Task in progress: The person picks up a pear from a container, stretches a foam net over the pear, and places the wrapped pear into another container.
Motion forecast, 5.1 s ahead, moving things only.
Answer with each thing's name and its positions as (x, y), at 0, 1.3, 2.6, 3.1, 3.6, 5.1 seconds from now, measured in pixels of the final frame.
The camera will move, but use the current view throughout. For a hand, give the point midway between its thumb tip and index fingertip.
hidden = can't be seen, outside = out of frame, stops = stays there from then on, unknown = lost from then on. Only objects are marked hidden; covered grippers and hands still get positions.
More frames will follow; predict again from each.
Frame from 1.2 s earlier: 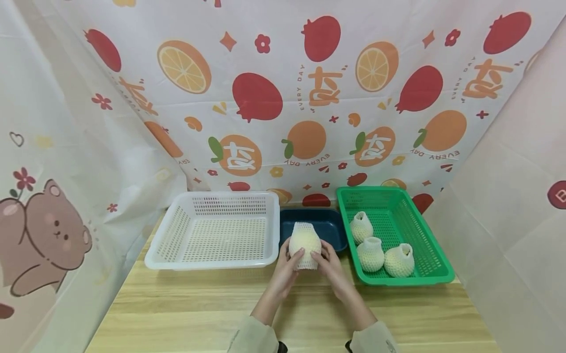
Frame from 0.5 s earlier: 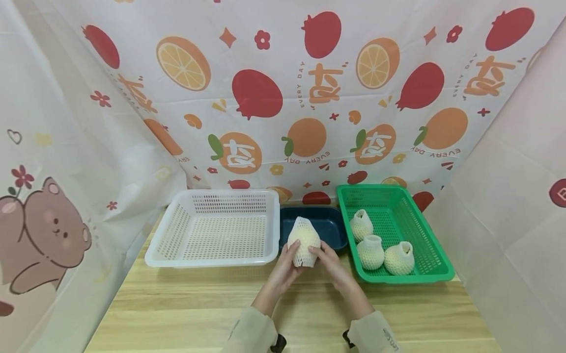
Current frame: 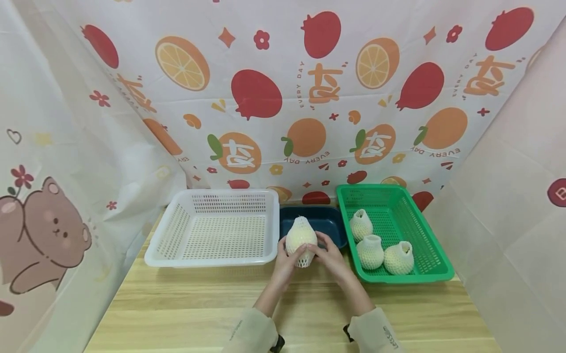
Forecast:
pear in white foam net: (302, 241) (316, 245) (380, 232) (392, 217) (418, 191) (390, 219)
left hand: (281, 240) (295, 249) (342, 268) (346, 266) stops
right hand: (298, 238) (307, 242) (371, 230) (386, 214) (413, 186) (385, 213)

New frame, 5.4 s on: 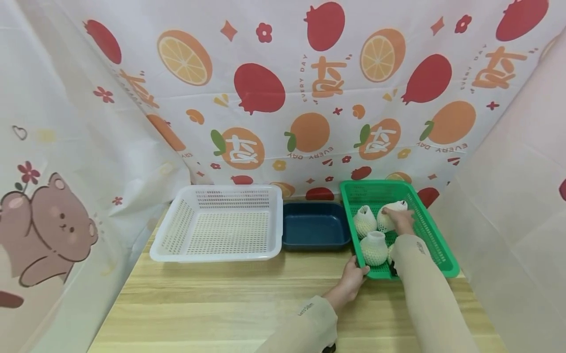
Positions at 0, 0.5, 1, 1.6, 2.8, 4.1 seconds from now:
pear in white foam net: (391, 217) (388, 223) (388, 226) (391, 232) stops
right hand: (385, 212) (380, 222) (376, 219) (377, 225) (375, 200) unknown

